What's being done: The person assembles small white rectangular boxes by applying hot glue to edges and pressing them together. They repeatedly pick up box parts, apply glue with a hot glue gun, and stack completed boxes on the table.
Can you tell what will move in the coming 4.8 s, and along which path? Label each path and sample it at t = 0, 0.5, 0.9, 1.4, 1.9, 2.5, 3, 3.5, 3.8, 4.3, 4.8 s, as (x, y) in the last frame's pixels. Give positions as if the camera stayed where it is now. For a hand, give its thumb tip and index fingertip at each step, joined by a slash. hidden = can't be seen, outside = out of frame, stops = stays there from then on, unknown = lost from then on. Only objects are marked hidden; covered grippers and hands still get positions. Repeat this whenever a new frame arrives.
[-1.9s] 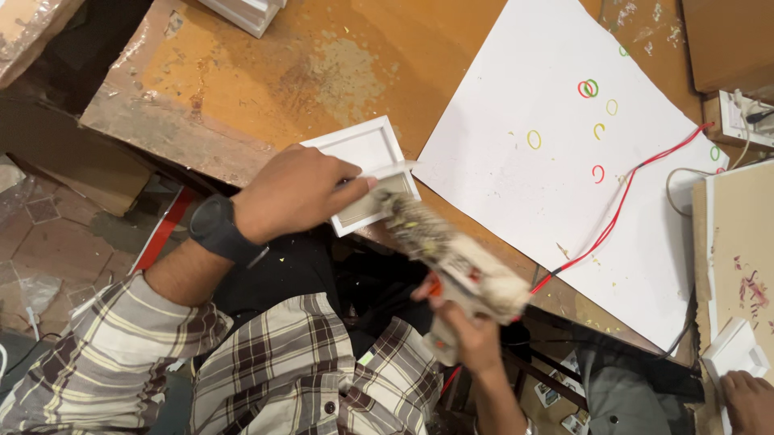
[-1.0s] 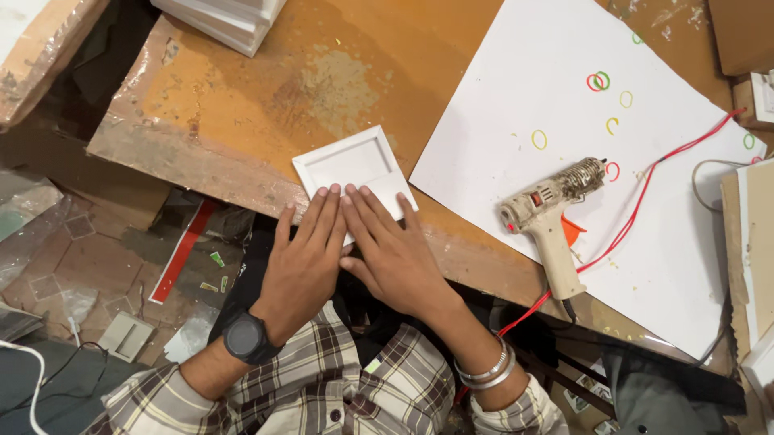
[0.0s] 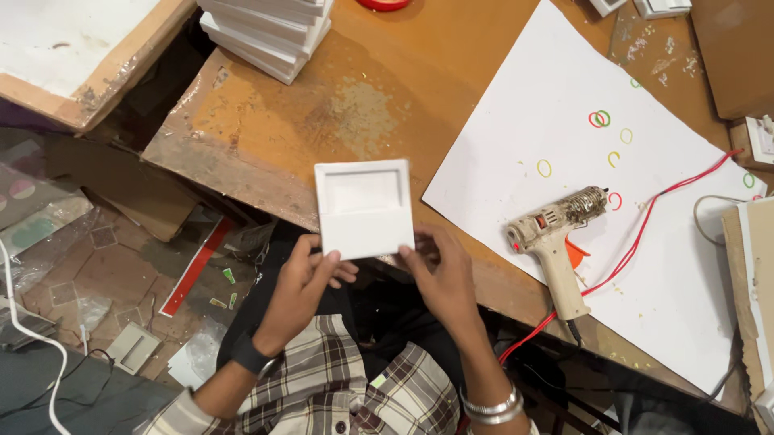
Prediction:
small white box: (365, 209) (380, 265) (391, 278) (379, 295) (383, 316) (380, 320) (391, 336) (383, 344) (380, 347) (391, 314) (397, 309)
left hand: (336, 255)/(340, 248) (349, 282)/(353, 255) (357, 289)/(363, 263) (349, 273)/(352, 271) (347, 275)/(351, 294) (363, 290)/(361, 297) (369, 319)/(371, 316) (355, 313)/(361, 315) (350, 299)/(357, 314) (352, 294)/(369, 288) (354, 310)/(362, 296)
right hand: (405, 247)/(414, 230) (418, 298)/(426, 272) (427, 297)/(426, 275) (434, 293)/(434, 272) (446, 290)/(436, 286) (423, 301)/(430, 270) (411, 322)/(420, 306) (437, 318)/(434, 306) (439, 315)/(435, 306) (436, 322)/(440, 288) (435, 324)/(439, 298)

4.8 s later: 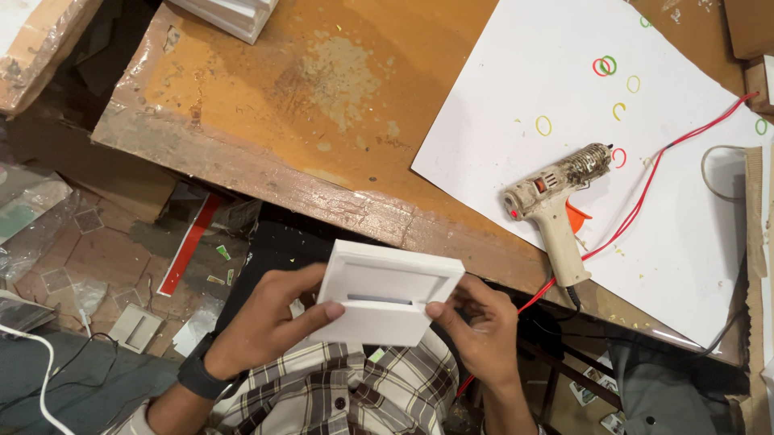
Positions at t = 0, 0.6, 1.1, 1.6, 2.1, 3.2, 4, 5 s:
small white box: (386, 295) (392, 299) (373, 267) (405, 282) (422, 294) (385, 292) (379, 271) hidden
left hand: (337, 301)/(348, 283) (339, 303)/(347, 291) (319, 260)/(344, 256) (369, 312)/(371, 279) (381, 339)/(379, 290) (318, 257)/(346, 266) (331, 271)/(345, 239) unknown
right hand: (427, 308)/(432, 280) (438, 318)/(444, 279) (484, 281)/(477, 299) (441, 277)/(440, 262) (445, 276)/(444, 259) (439, 292)/(434, 275) (423, 302)/(432, 259) (453, 269)/(452, 249)

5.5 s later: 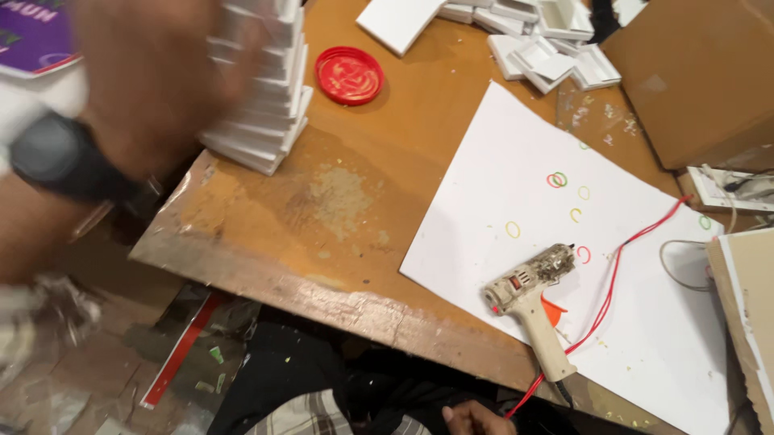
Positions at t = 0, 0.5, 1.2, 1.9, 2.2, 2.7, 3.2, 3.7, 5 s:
beige hot glue gun: (524, 289) (524, 289) (524, 289) (524, 289) (524, 289) (524, 289) (524, 289) (524, 289) (487, 385)
small white box: (399, 17) (399, 17) (425, 36) (404, 324) (385, 368) (388, 390) (382, 400) (401, 299) (370, 276)
left hand: (252, 27)/outside (413, 118)/(422, 92) (430, 84)/(430, 80) (358, 276)/(373, 253) (355, 327)/(355, 286) (366, 335)/(375, 314) (367, 330)/(374, 294) (394, 343)/(387, 306) (375, 317)/(375, 312)
right hand: (451, 394)/(455, 389) (417, 289)/(430, 297) (420, 299)/(432, 307) (450, 303)/(440, 296) (419, 328)/(428, 308) (427, 354)/(437, 332) (425, 387)/(426, 348) outside (464, 420)/(456, 390)

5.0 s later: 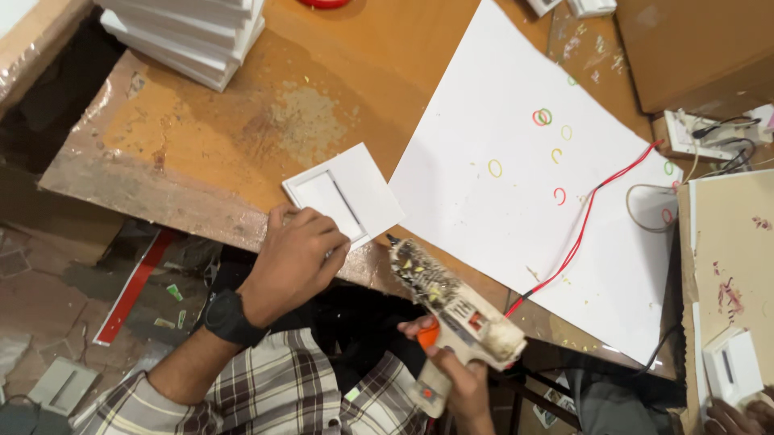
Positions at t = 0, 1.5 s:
beige hot glue gun: (457, 317) (426, 326)
right hand: (432, 349)/(425, 321) (408, 359)/(401, 336)

